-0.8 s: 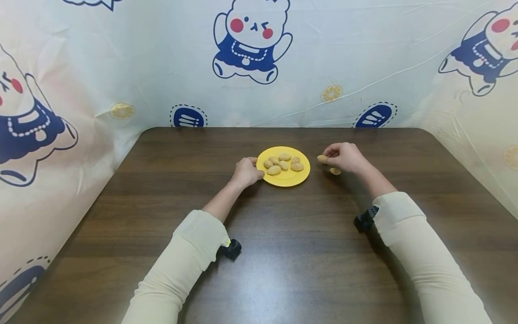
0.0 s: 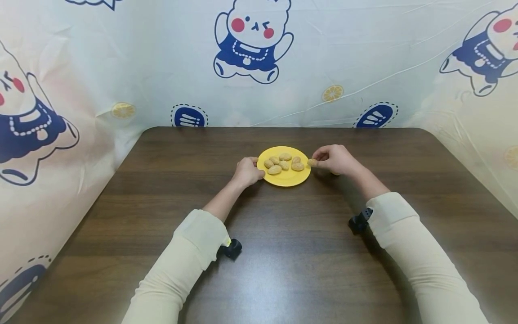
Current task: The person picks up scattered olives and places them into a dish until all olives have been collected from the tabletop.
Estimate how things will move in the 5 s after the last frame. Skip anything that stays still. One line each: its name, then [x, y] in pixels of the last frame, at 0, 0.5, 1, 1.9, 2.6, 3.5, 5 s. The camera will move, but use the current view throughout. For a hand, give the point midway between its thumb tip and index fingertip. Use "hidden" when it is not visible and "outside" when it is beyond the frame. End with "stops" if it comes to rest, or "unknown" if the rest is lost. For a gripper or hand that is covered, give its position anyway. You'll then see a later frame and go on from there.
yellowish olive: [312, 163] [304, 167] [300, 168] stops
right hand: [306, 163] [299, 166] [295, 168] [290, 169] [293, 166] [313, 162] [327, 171]

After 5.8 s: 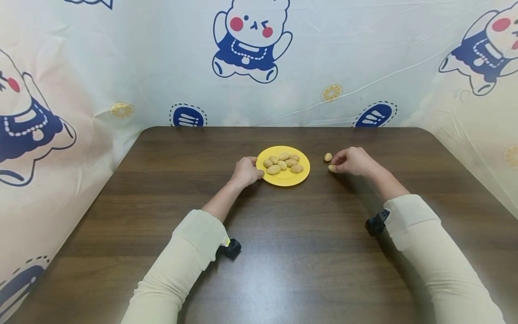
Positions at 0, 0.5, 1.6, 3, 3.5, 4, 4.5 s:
yellowish olive: [333, 168] [327, 166] [306, 166] [286, 176] stops
right hand: [325, 169] [320, 167] [298, 166] [278, 176] [280, 175] [286, 173] [298, 163]

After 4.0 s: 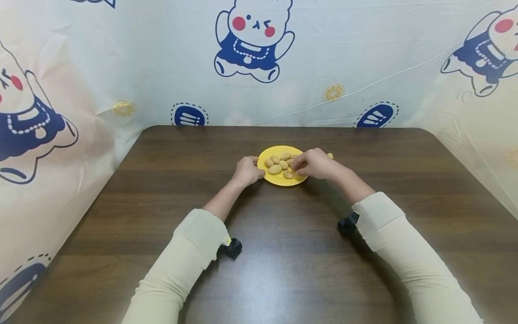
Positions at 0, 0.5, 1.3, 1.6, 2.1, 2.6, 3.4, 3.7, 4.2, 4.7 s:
yellowish olive: [330, 156] [330, 156] [330, 156] [330, 156] [329, 157] [329, 157] [325, 156] [323, 157] [315, 160] [305, 165]
right hand: [287, 172] [299, 163] [316, 151] [320, 150] [322, 156] [321, 156] [318, 156] [315, 157] [307, 160] [297, 165]

